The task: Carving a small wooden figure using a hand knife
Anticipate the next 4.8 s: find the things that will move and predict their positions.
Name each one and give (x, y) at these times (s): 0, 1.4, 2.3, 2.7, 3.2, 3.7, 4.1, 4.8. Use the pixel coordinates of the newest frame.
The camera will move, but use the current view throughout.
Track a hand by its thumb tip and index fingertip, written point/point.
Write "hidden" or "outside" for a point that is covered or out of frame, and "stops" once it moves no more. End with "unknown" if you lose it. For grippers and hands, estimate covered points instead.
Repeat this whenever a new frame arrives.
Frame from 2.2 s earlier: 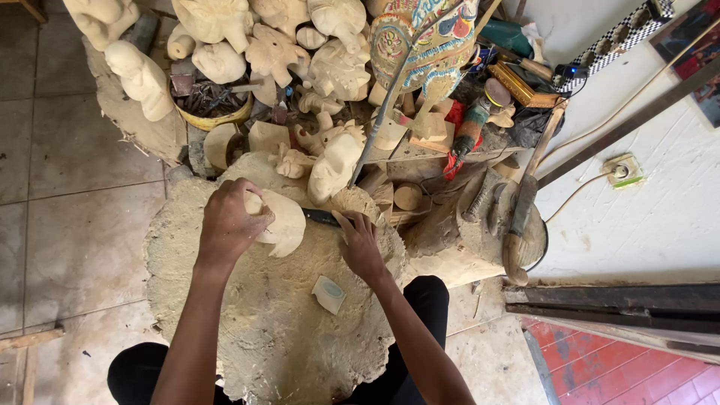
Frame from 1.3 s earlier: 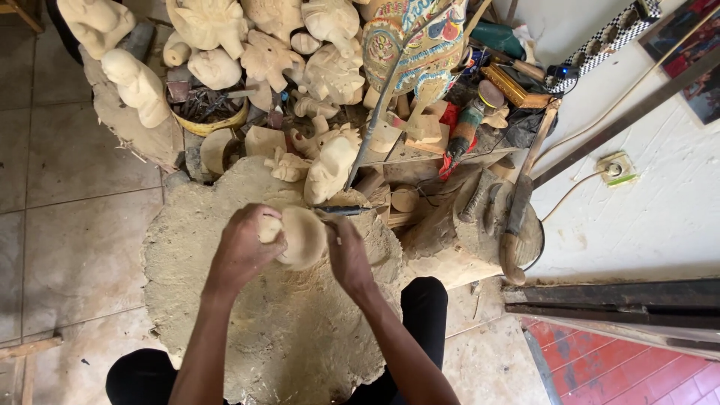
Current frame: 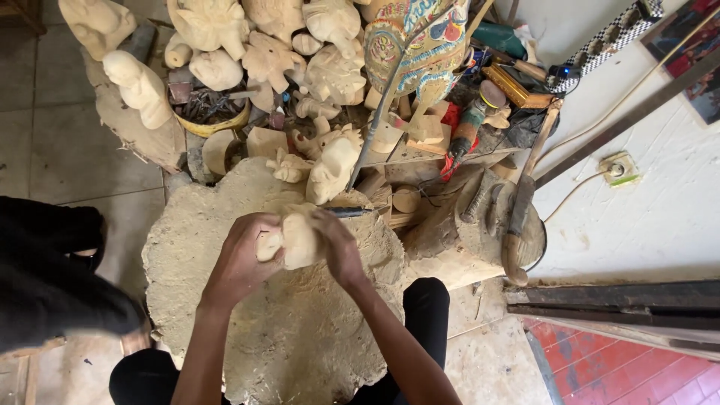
pale carved wooden figure: (291, 241) (289, 247) (296, 234) (296, 228) (293, 223) (284, 228) (289, 233) (293, 226)
small piece of sandpaper: (305, 211) (298, 231) (316, 222) (335, 208) (328, 204) (300, 217) (311, 214) (314, 212)
left hand: (281, 253)/(277, 225) (301, 278)/(280, 221) (315, 262)/(289, 215) (312, 255)/(278, 209) (289, 253)/(271, 210) (256, 226)/(268, 214) (263, 227)/(278, 216) (270, 218)/(281, 204)
right hand: (318, 233)/(307, 224) (302, 247)/(293, 244) (317, 230)/(305, 230) (336, 212)/(324, 204) (331, 212)/(319, 202) (302, 232)/(286, 226) (315, 221)/(302, 210) (311, 223)/(299, 218)

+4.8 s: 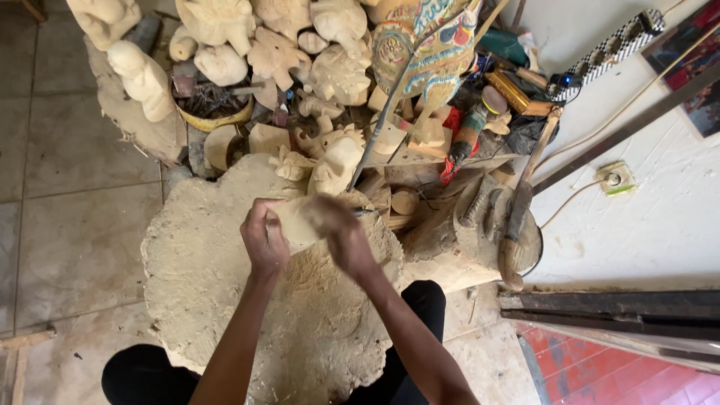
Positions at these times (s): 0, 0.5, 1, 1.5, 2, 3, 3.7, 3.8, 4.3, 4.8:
small piece of sandpaper: (315, 210) (317, 210) (290, 223) (299, 213) (319, 204) (304, 221) (323, 208) (307, 222) (321, 209) (309, 221)
right hand: (312, 221)/(301, 216) (314, 219)/(306, 213) (296, 243)/(283, 234) (294, 225)/(282, 217) (328, 214)/(316, 204) (305, 233)/(299, 227) (326, 221)/(315, 215) (300, 237)/(287, 234) (316, 219)/(304, 213) (310, 243)/(300, 239)

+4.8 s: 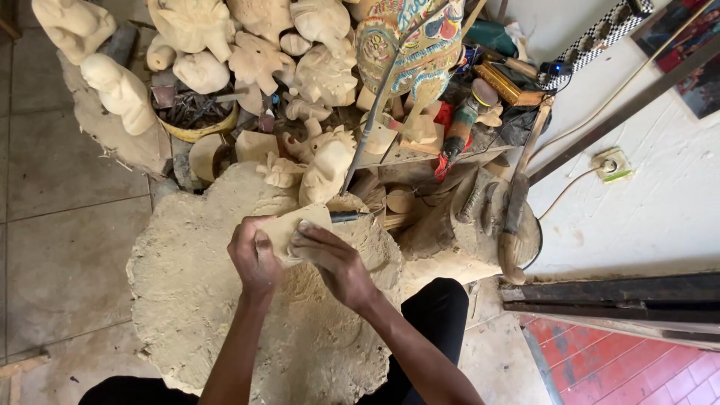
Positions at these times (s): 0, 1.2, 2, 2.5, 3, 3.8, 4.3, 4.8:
small piece of sandpaper: (300, 234) (320, 218) (321, 220) (314, 215) (317, 216) (308, 232) (291, 247) (314, 202)
left hand: (264, 235)/(275, 218) (264, 233)/(276, 218) (268, 224)/(281, 210) (267, 225)/(279, 212) (258, 199)/(266, 186) (319, 256)/(256, 195) (318, 274)/(273, 184) (311, 266)/(261, 184)
right hand: (302, 257)/(292, 254) (319, 233)/(308, 230) (318, 232)/(308, 232) (313, 228)/(303, 227) (322, 226)/(304, 221) (317, 234)/(306, 230) (298, 249)/(284, 246) (320, 213)/(309, 206)

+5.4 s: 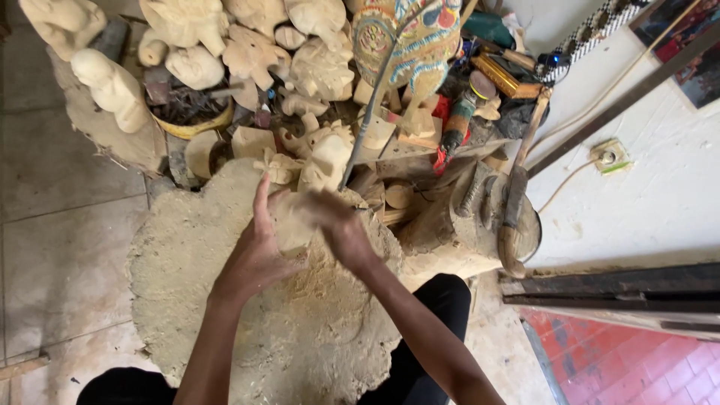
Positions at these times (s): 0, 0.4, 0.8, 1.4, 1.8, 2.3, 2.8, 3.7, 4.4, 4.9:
pale carved wooden figure: (291, 222) (289, 221) (293, 222) (291, 222) (291, 222) (291, 223) (293, 227) (288, 224) (285, 230) (281, 235)
small piece of sandpaper: (302, 206) (292, 218) (308, 208) (302, 212) (312, 211) (320, 203) (310, 203) (318, 201) (330, 205) (308, 232)
left hand: (320, 266)/(267, 173) (320, 268)/(274, 175) (319, 269)/(269, 175) (324, 273)/(274, 180) (315, 275)/(275, 178) (309, 251)/(260, 182) (314, 252)/(244, 194) (310, 258)/(253, 204) (262, 244)/(277, 212) (266, 248)/(275, 202)
right hand: (305, 210)/(289, 206) (305, 224)/(284, 228) (317, 213)/(302, 203) (307, 220)/(288, 221) (321, 213)/(309, 209) (324, 212)/(314, 209) (314, 211)/(298, 206) (329, 210)/(315, 203) (331, 212)/(320, 204) (307, 238)/(300, 234)

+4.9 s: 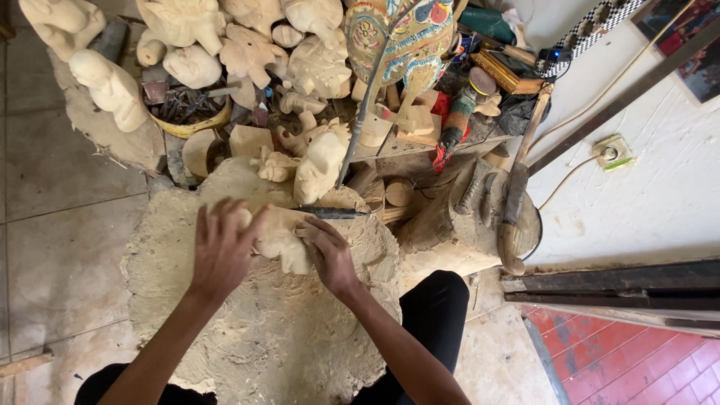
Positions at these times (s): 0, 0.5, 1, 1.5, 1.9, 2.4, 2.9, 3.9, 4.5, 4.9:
pale carved wooden figure: (278, 234) (276, 245) (277, 239) (283, 241) (271, 235) (265, 233) (268, 242) (272, 241) (268, 233) (263, 235)
small piece of sandpaper: (305, 231) (313, 245) (295, 230) (310, 220) (297, 225) (279, 233) (305, 219) (291, 220) (283, 243) (280, 226)
left hand: (263, 247)/(271, 202) (262, 259)/(237, 214) (278, 241)/(265, 216) (279, 242)/(266, 217) (269, 232)/(252, 213) (259, 234)/(240, 218) (252, 241)/(231, 225) (266, 243)/(249, 220) (261, 238)/(241, 221) (258, 239)/(239, 220)
right hand: (304, 237)/(297, 234) (313, 253)/(306, 249) (300, 238)/(293, 231) (313, 225)/(306, 220) (300, 235)/(291, 232) (277, 252)/(269, 245) (310, 227)/(302, 222) (290, 230)/(281, 223) (283, 255)/(274, 253) (281, 243)/(269, 241)

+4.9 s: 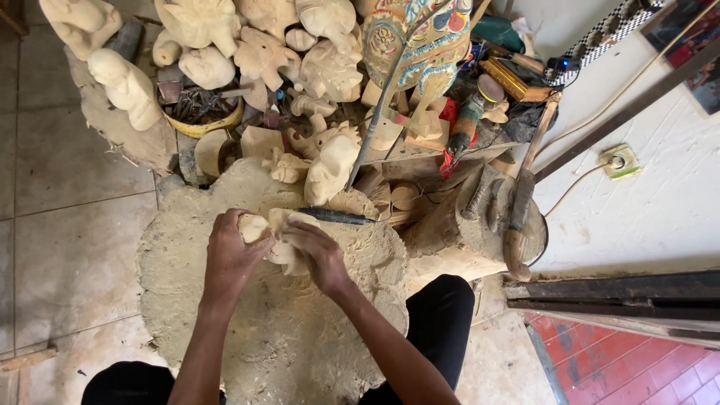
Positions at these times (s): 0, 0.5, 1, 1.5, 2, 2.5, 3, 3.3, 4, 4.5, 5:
pale carved wooden figure: (274, 234) (284, 237) (278, 234) (284, 236) (281, 234) (279, 232) (279, 232) (280, 236) (282, 236) (288, 236) (293, 240)
small piece of sandpaper: (291, 225) (318, 216) (293, 228) (316, 216) (296, 220) (291, 225) (296, 230) (305, 222) (304, 220) (299, 219) (320, 211)
left hand: (270, 237)/(251, 218) (274, 235)/(255, 215) (276, 233)/(257, 214) (273, 235)/(253, 217) (277, 236)/(256, 216) (275, 232)/(257, 215) (278, 234)/(255, 216) (272, 235)/(252, 216) (280, 233)/(260, 215) (283, 245)/(270, 219) (279, 252)/(273, 227)
right hand: (291, 242)/(280, 239) (317, 224)/(310, 223) (293, 242)/(284, 237) (318, 223)/(312, 221) (299, 236)/(289, 229) (297, 241)/(287, 237) (298, 248)/(288, 240) (304, 237)/(293, 228) (306, 231)/(294, 226) (310, 233)/(297, 229) (325, 217)/(315, 213)

